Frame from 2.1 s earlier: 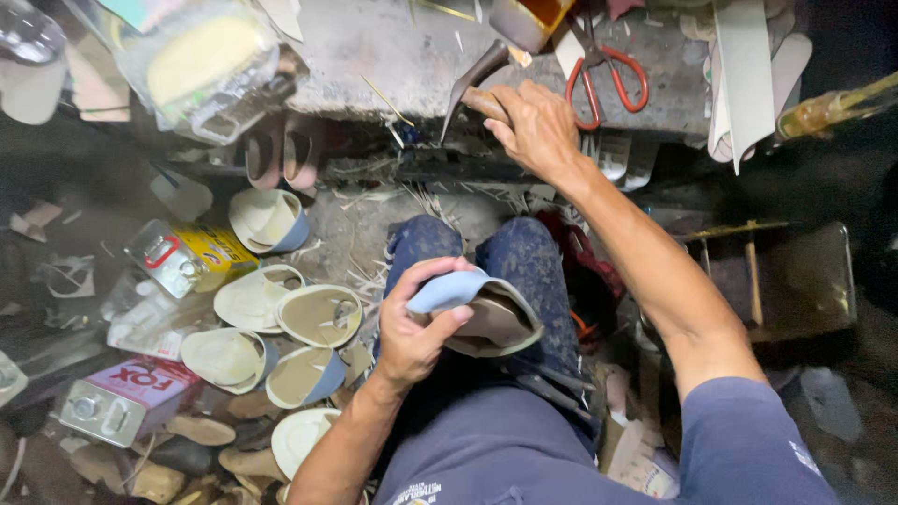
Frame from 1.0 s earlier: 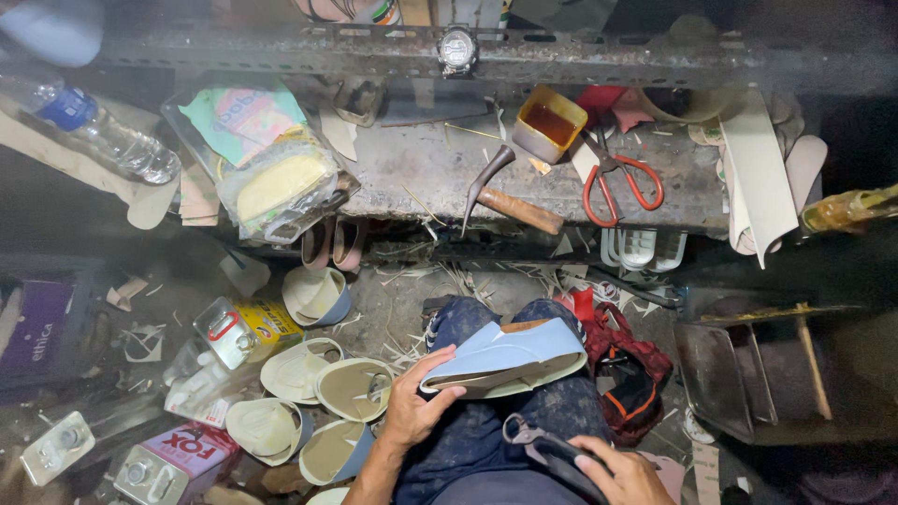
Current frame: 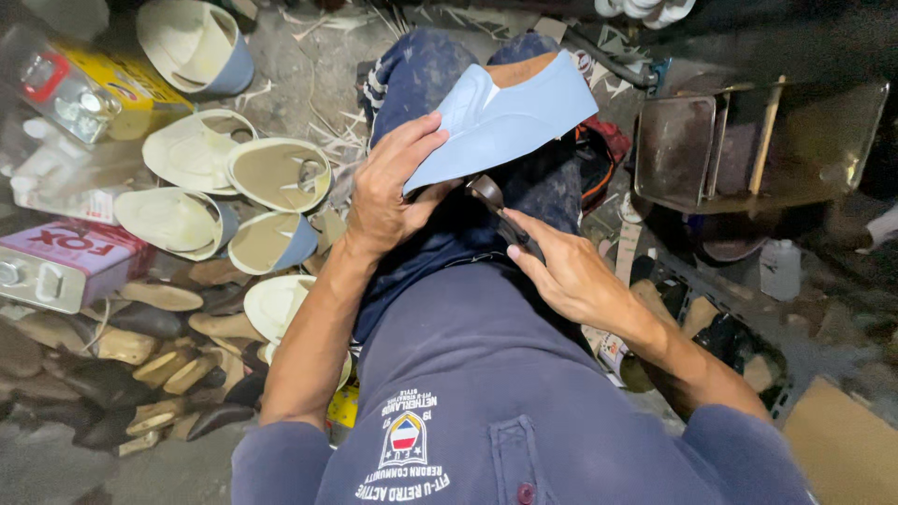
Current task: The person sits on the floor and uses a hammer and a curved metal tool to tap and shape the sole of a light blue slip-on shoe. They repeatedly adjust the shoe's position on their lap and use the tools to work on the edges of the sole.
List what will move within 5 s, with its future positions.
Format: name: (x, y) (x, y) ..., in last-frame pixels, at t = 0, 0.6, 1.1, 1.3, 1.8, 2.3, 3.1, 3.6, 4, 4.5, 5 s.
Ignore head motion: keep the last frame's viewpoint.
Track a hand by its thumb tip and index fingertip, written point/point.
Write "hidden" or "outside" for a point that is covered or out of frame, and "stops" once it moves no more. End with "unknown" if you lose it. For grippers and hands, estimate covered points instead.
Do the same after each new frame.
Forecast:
light blue slip-on shoe on a wooden last: (502, 118) (507, 131) (508, 132) (507, 131) (502, 97) (497, 77) (494, 74) (502, 73) (509, 84) (514, 95) (504, 92)
metal pincers with black handles: (505, 217) (511, 225) (511, 225) (511, 224) (499, 163) (490, 118) (486, 124) (498, 149) (497, 159) (492, 180) (483, 139)
left hand: (463, 176)/(448, 136) (451, 202)/(452, 153) (450, 200)/(453, 150) (449, 199)/(452, 150) (452, 144)/(441, 103) (444, 111)/(437, 69) (442, 107)/(433, 69) (446, 126)/(441, 75) (466, 121)/(441, 71) (456, 110)/(454, 79) (445, 108)/(455, 79)
right hand: (513, 251)/(506, 213) (523, 261)/(510, 233) (522, 264)/(516, 231) (522, 263)/(515, 232) (515, 216)/(515, 184) (512, 179)/(508, 149) (514, 181)/(505, 149) (515, 190)/(507, 171) (510, 189)/(503, 172) (513, 210)/(507, 146) (514, 166)/(501, 123)

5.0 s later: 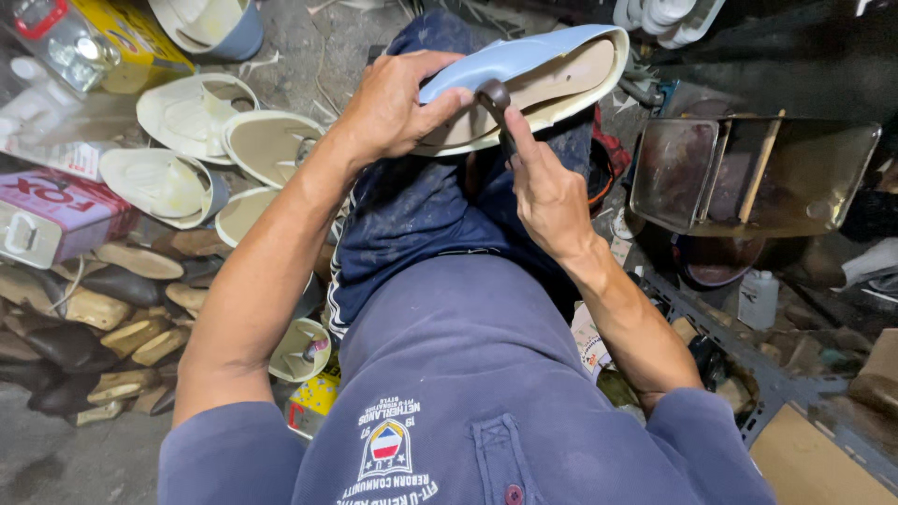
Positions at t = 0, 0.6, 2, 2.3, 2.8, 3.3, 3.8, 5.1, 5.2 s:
light blue slip-on shoe on a wooden last: (522, 87) (517, 82) (494, 101) (501, 129) (513, 82) (510, 106) (520, 128) (504, 113) (507, 116)
metal pincers with black handles: (504, 126) (493, 120) (576, 165) (578, 190) (580, 122) (601, 165) (615, 183) (586, 169) (587, 174)
left hand: (462, 96)/(474, 68) (462, 100)/(470, 62) (529, 139)/(544, 65) (546, 115)/(557, 86) (540, 111)/(558, 48) (531, 147)/(569, 73) (573, 114)/(580, 99) (534, 141)/(565, 77) (551, 123)/(565, 82)
right hand: (522, 164)/(515, 118) (512, 157)/(504, 114) (576, 201)/(582, 159) (580, 223)/(585, 185) (583, 146)/(587, 129) (603, 201)/(604, 166) (618, 217)/(617, 195) (587, 204)/(588, 168) (588, 207)/(585, 178)

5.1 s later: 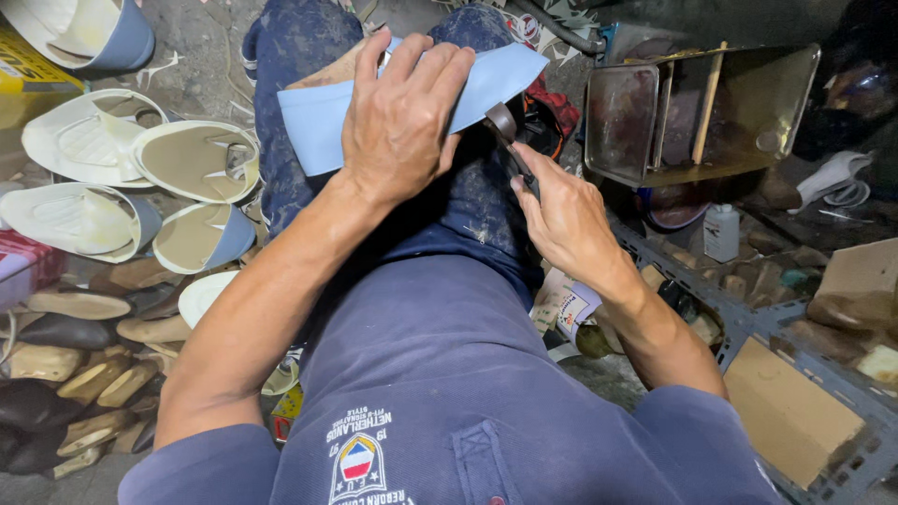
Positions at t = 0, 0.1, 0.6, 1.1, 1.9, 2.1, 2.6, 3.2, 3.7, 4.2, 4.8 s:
light blue slip-on shoe on a wooden last: (410, 101) (412, 106) (422, 60) (431, 48) (442, 50) (443, 49) (442, 52) (419, 65) (430, 74) stops
metal pincers with black handles: (514, 147) (514, 154) (511, 105) (514, 98) (518, 89) (518, 86) (505, 98) (500, 127) (519, 111) (501, 86) (490, 84)
left hand: (451, 126)/(466, 52) (461, 106)/(467, 59) (457, 99)/(466, 15) (476, 75)/(475, 11) (473, 75)/outside (474, 74)/outside (463, 83)/outside (484, 69)/(472, 31) (469, 65)/(464, 35) (466, 75)/(475, 30) (460, 85)/(457, 40)
right hand: (520, 185)/(516, 145) (520, 189)/(514, 157) (517, 137)/(511, 126) (522, 131)/(514, 121) (524, 123)/(521, 133) (521, 117)/(513, 103) (508, 121)/(511, 103) (504, 141)/(507, 141) (517, 149)/(550, 87) (501, 126)/(521, 69) (498, 125)/(522, 67)

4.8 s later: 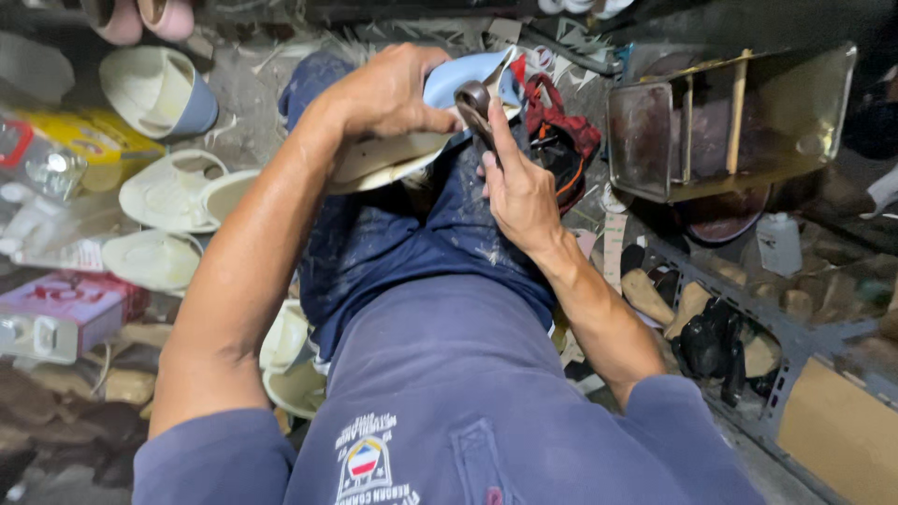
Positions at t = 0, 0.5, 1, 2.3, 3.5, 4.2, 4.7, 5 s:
light blue slip-on shoe on a wooden last: (428, 118) (442, 181) (396, 192) (396, 147) (352, 137) (376, 129) stops
metal pincers with black handles: (481, 123) (573, 146) (589, 183) (540, 184) stops
left hand: (456, 127)/(453, 88) (443, 262)/(436, 235) (163, 168)/(252, 140) (341, 112)/(403, 94) (284, 141)/(348, 90) (339, 143)/(397, 111) stops
right hand: (493, 158)/(506, 107) (540, 162)/(540, 153) (535, 217)/(539, 205) (526, 189)/(513, 196) stops

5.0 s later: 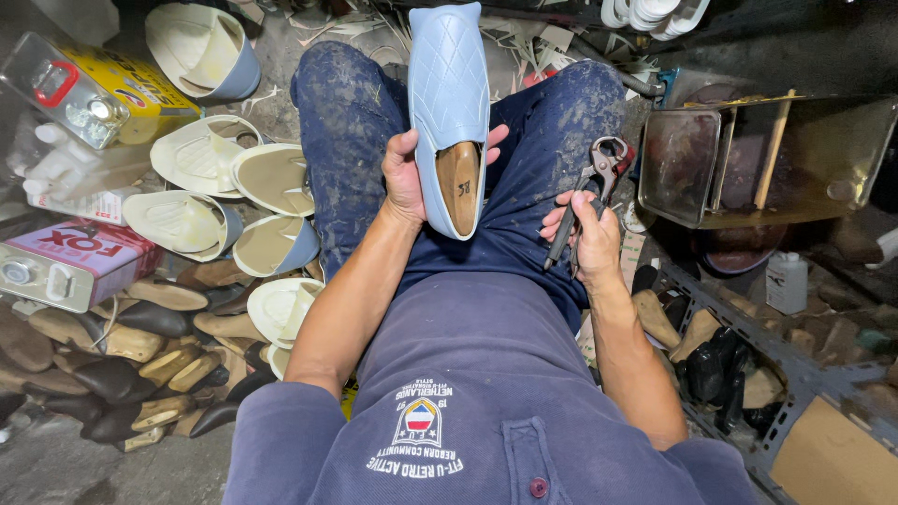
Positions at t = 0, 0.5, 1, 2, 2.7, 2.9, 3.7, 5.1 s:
light blue slip-on shoe on a wooden last: (449, 121) (456, 124) (458, 92) (457, 107) (457, 105) (458, 107) (463, 108) (451, 114)
left hand: (411, 133)/(468, 102) (419, 143)/(469, 102) (409, 74)/(479, 46) (393, 88)/(480, 67) (391, 82)/(477, 67) (390, 82)/(481, 63) (414, 85)/(487, 62) (405, 100)/(484, 84)

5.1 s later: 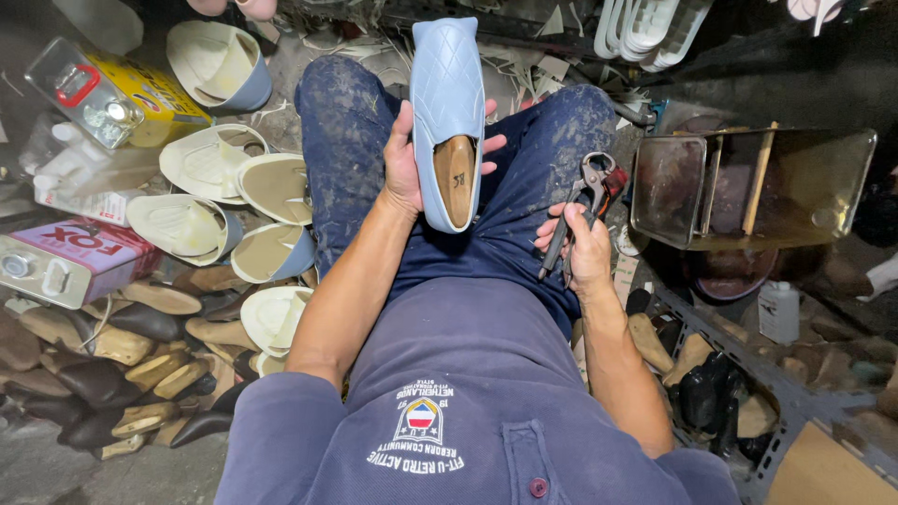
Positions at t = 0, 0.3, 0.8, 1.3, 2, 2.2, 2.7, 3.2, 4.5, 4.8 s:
light blue slip-on shoe on a wooden last: (448, 123) (445, 123) (449, 125) (452, 129) (455, 138) (458, 137) (456, 142) (456, 140) (424, 76) (421, 84)
left hand: (405, 107)/(480, 98) (403, 106)/(477, 97) (403, 107)/(481, 100) (404, 109)/(487, 103) (416, 108)/(480, 115) (411, 107)/(482, 111) (403, 109)/(479, 107) (401, 108)/(479, 105) (375, 67)/(439, 39) (347, 81)/(445, 38)

